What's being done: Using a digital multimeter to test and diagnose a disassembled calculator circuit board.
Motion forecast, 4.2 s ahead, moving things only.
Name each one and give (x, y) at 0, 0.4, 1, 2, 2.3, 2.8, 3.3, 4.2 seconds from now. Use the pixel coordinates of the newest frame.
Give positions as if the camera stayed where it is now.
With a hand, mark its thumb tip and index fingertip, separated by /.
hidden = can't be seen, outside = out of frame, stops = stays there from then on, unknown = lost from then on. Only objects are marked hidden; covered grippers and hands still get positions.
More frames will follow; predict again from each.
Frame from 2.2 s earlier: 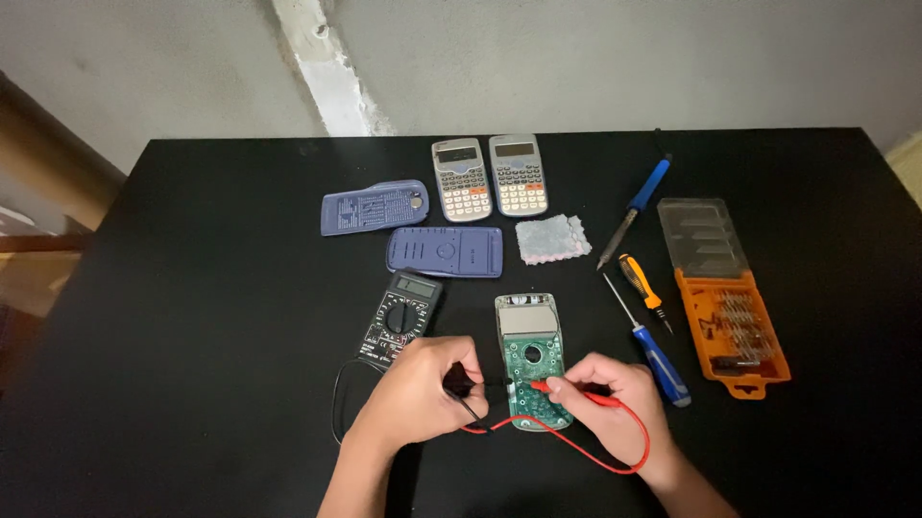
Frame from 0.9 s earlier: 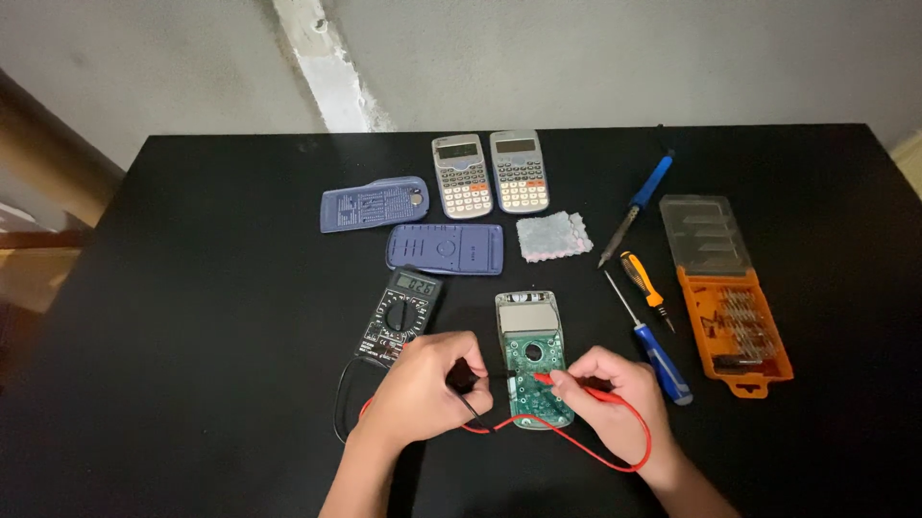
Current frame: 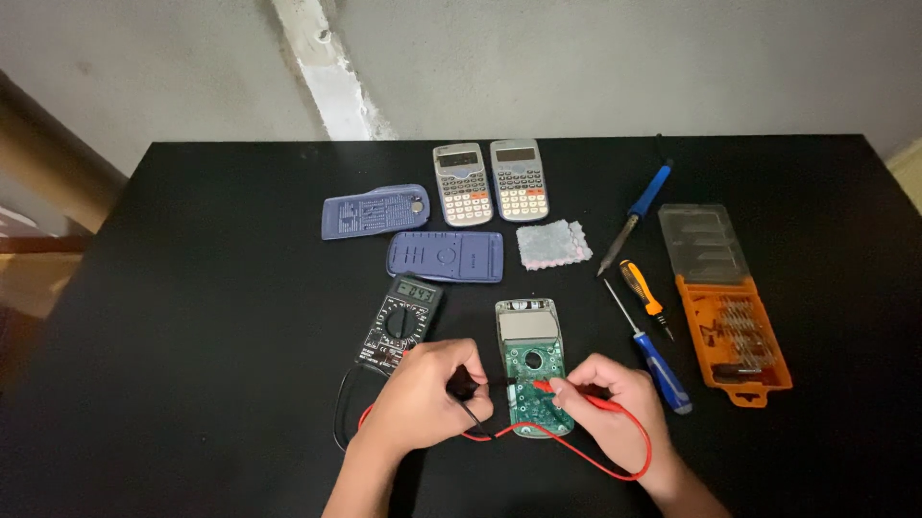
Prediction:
black digital multimeter: (399, 325) (399, 325) (399, 325) (399, 325) (403, 328) (469, 318) (492, 319) (489, 339)
red test probe with lead: (575, 396) (575, 397) (586, 396) (621, 423) hidden hidden hidden hidden
black test probe with lead: (478, 383) (479, 384) (478, 389) (591, 398) (578, 338) (535, 314) (555, 310) (553, 325)
left hand: (476, 401)/(475, 390) (475, 401)/(475, 389) (475, 413)/(470, 398) (459, 421)/(461, 360) (426, 369)/(366, 315) (496, 372)/(427, 299) (499, 334)/(476, 334) (482, 338)/(475, 379)
right hand: (557, 393)/(563, 399) (557, 393)/(564, 399) (582, 382)/(577, 395) (596, 404)/(572, 401) (568, 350)/(550, 353) (519, 309)/(502, 324) (536, 310)/(515, 323) (529, 335)/(509, 324)

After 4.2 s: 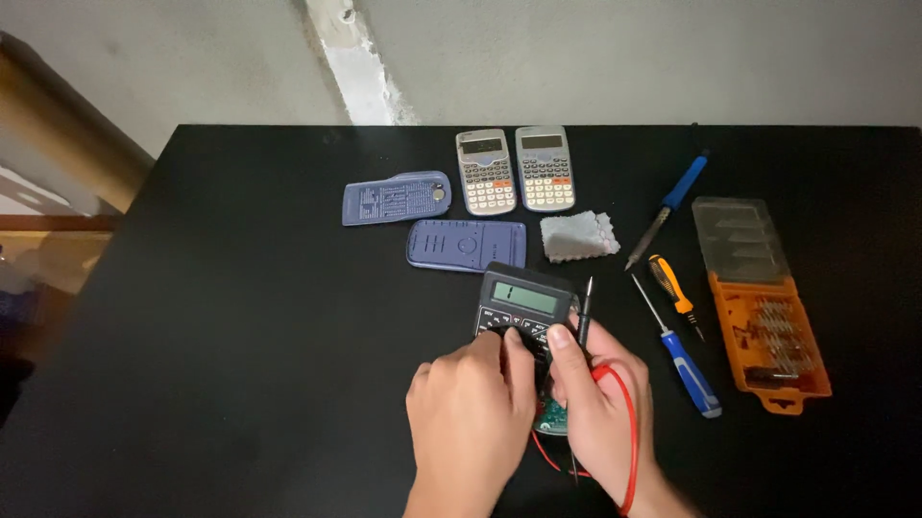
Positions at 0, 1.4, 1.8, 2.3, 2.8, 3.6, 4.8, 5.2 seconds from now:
black digital multimeter: (516, 338) (428, 331) stops
red test probe with lead: hidden (619, 368) (603, 401) (601, 427) (598, 379) (586, 396) stops
black test probe with lead: (583, 325) (593, 348) (572, 397) (495, 383) (504, 405) (501, 400) stops
left hand: (509, 338)/(501, 380) (452, 364)/(400, 313) (552, 450)/(555, 383) (476, 396)/(491, 387) (512, 413)/(508, 404) (513, 408)/(510, 403) stops
right hand: (558, 335)/(537, 323) (568, 347)/(549, 341) (559, 389)/(551, 417) (634, 379)/(567, 417) (608, 377)/(601, 371) (573, 396)/(579, 398) (571, 398)/(572, 392) (571, 399)/(572, 394)

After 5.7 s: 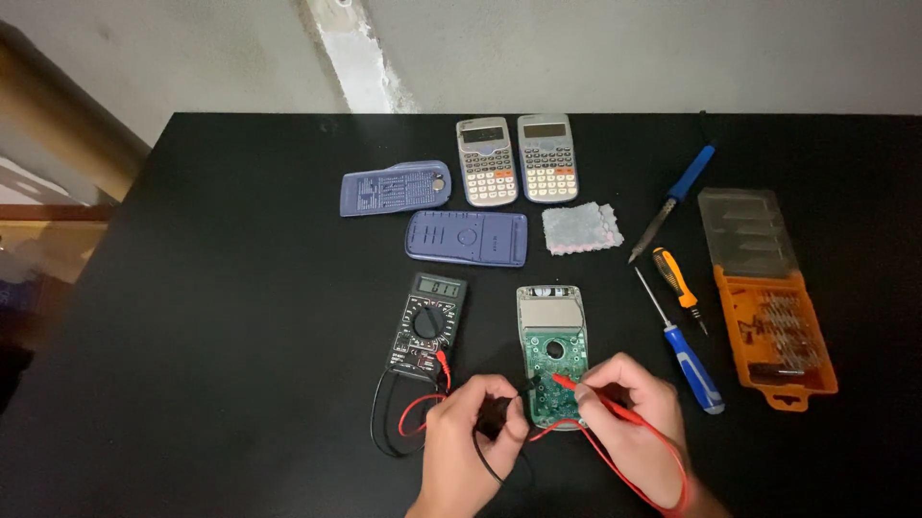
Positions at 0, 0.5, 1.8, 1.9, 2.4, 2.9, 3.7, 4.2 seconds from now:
black digital multimeter: (428, 324) (428, 324) (428, 324) (428, 324) (428, 324) (435, 314) (527, 354) (532, 349)
red test probe with lead: (592, 396) (604, 399) (591, 396) (588, 400) (600, 359) (563, 316) (533, 282) (556, 277)
black test probe with lead: (507, 399) (511, 400) (526, 396) (538, 406) (597, 385) (566, 338) (580, 328) (592, 313)
left hand: (516, 414)/(513, 404) (518, 419)/(516, 405) (529, 421)/(525, 416) (552, 434)/(542, 424) (476, 399)/(470, 376) (463, 354)/(403, 306) (537, 383)/(506, 381) (540, 370)/(519, 349)
right hand: (582, 400)/(584, 397) (594, 397)/(595, 398) (591, 406)/(571, 421) (577, 406)/(562, 414) (618, 380)/(589, 370) (573, 323)/(552, 318) (591, 286)/(509, 279) (610, 288)/(533, 272)

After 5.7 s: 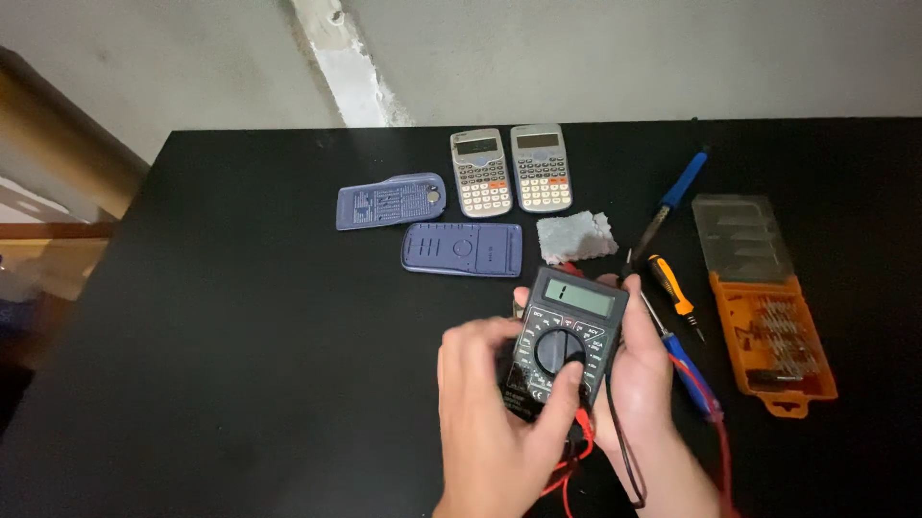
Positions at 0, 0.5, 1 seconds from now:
black digital multimeter: (560, 350) (422, 318) (408, 324)
red test probe with lead: (573, 270) (616, 290) (596, 314)
black test probe with lead: (619, 295) (624, 323) (609, 331)
left hand: (569, 375)/(526, 334) (423, 339)/(393, 307) (400, 340)/(378, 331)
right hand: (635, 283)/(575, 273) (646, 288)/(612, 298) (615, 320)/(580, 334)

